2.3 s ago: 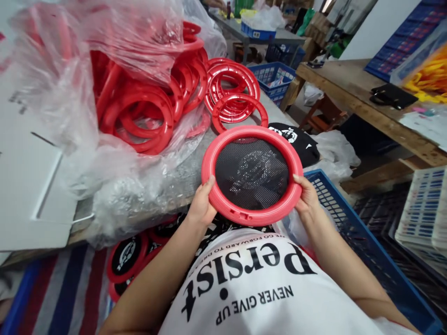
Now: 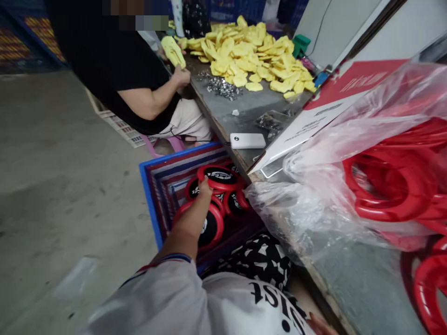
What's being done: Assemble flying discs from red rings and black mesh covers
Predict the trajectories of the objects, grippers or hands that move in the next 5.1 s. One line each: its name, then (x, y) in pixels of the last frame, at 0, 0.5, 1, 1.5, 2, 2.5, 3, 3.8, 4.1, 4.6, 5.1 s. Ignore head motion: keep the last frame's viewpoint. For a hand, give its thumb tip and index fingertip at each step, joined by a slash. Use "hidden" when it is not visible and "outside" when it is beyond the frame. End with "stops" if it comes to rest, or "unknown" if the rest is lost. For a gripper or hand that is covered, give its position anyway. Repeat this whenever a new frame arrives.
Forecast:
red plastic ring: (388, 181) (388, 181) (388, 181) (394, 177) outside (391, 188) (371, 173) (375, 173) stops
red plastic ring: outside outside outside outside outside outside (412, 324) (393, 305) (398, 306) (419, 329) (415, 323)

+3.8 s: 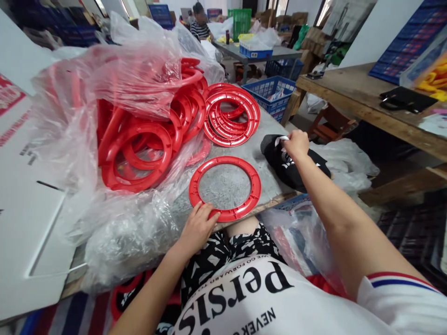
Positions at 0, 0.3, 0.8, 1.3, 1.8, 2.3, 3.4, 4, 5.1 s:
red plastic ring: (225, 189) (224, 187) (218, 197) (217, 196) (217, 196) (222, 196) (220, 202) stops
black printed mesh cover: (290, 160) (290, 157) (250, 179) (235, 204) (228, 236) (226, 210) (224, 201) (224, 201) (224, 196)
left hand: (214, 220)/(219, 214) (216, 221)/(217, 220) (216, 212)/(215, 191) (218, 207)/(210, 203) (213, 227)/(204, 219) (220, 182)/(218, 178) (217, 168)/(215, 172) (215, 167)/(215, 170) (214, 169)/(214, 167)
right hand: (282, 141)/(284, 141) (287, 134)/(289, 128) (245, 167)/(236, 146) (237, 208)/(226, 187) (234, 211)/(237, 209) (222, 178)/(221, 175) (223, 167)/(223, 169) (223, 165)/(224, 168) (226, 161)/(222, 159)

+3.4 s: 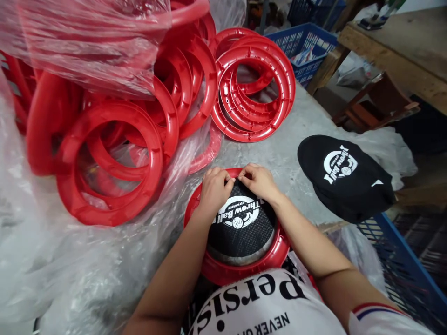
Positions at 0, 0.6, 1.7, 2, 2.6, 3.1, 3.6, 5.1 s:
red plastic ring: (237, 228) (236, 226) (238, 223) (238, 217) (239, 217) (242, 224) stops
left hand: (232, 178)/(230, 183) (229, 176)/(229, 180) (227, 178)/(227, 176) (221, 177)/(223, 174) (223, 189)/(220, 180) (244, 245)/(245, 238) (248, 249)/(247, 246) (247, 275)/(255, 279)
right hand: (240, 177)/(240, 179) (241, 173)/(241, 176) (246, 168)/(239, 163) (253, 216)/(248, 216) (251, 235)/(251, 236) (254, 235)/(252, 234) (256, 245)/(252, 240) (263, 269)/(254, 264)

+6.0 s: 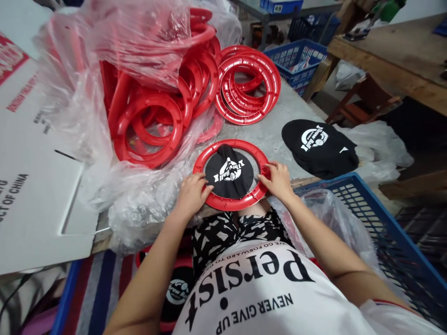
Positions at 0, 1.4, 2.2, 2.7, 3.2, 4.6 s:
red plastic ring: (232, 175) (243, 204) (243, 203) (240, 204) (239, 203) (239, 199)
black printed mesh cover: (229, 172) (243, 191) (241, 190) (239, 189) (238, 188) (237, 186)
left hand: (212, 185)/(210, 185) (230, 175)/(231, 176) (232, 172)/(232, 165) (226, 166)/(227, 168) (225, 165)/(227, 168) (222, 160)/(223, 163)
right hand: (259, 174)/(263, 164) (245, 165)/(241, 162) (237, 167)/(239, 167) (236, 163)/(237, 165) (236, 161)/(237, 165) (242, 170)/(243, 171)

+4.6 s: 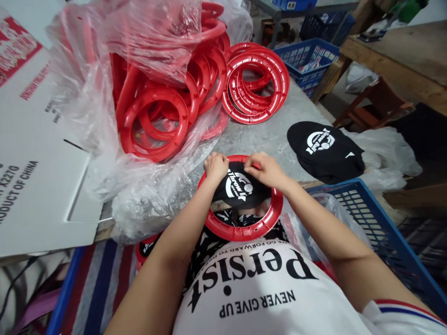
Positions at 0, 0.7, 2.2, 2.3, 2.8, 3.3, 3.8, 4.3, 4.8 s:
red plastic ring: (240, 198) (236, 178) (238, 177) (238, 177) (238, 177) (238, 177) (238, 176) (239, 177) (237, 166)
black printed mesh cover: (239, 185) (235, 171) (238, 173) (238, 173) (237, 173) (238, 174) (238, 173) (238, 174) (239, 164)
left hand: (226, 159)/(227, 162) (231, 185)/(236, 183) (245, 206)/(249, 207) (245, 207)/(250, 208) (245, 208)/(250, 208) (246, 208)/(250, 208) (246, 208)/(249, 208) (232, 220)/(236, 209) (230, 202)/(231, 195)
right hand: (246, 170)/(246, 171) (247, 194)/(246, 195) (255, 202)/(255, 204) (255, 203)/(255, 204) (255, 203)/(255, 204) (256, 202)/(255, 205) (254, 202)/(254, 206) (301, 200)/(298, 202) (303, 246)/(299, 248)

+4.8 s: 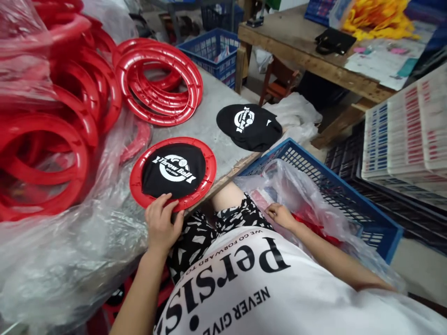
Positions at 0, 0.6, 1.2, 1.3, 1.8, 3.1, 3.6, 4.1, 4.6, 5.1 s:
red plastic ring: (173, 173) (167, 180) (166, 185) (163, 183) (168, 180) (168, 179) (167, 179) (166, 178) (180, 177) (194, 192)
black printed mesh cover: (174, 169) (167, 175) (166, 179) (163, 177) (169, 175) (171, 175) (169, 175) (166, 172) (177, 172) (192, 188)
left hand: (183, 211)/(180, 204) (175, 206)/(163, 197) (173, 206)/(162, 197) (173, 206)/(162, 197) (175, 207)/(165, 197) (178, 213)/(170, 197) (177, 211)/(171, 199) (170, 212)/(164, 202) (145, 178)/(134, 171) (170, 167)/(166, 164)
right hand: (267, 211)/(266, 214) (262, 145)/(261, 147) (269, 151)/(269, 151) (275, 161)/(276, 158) (323, 202)/(328, 199) unknown

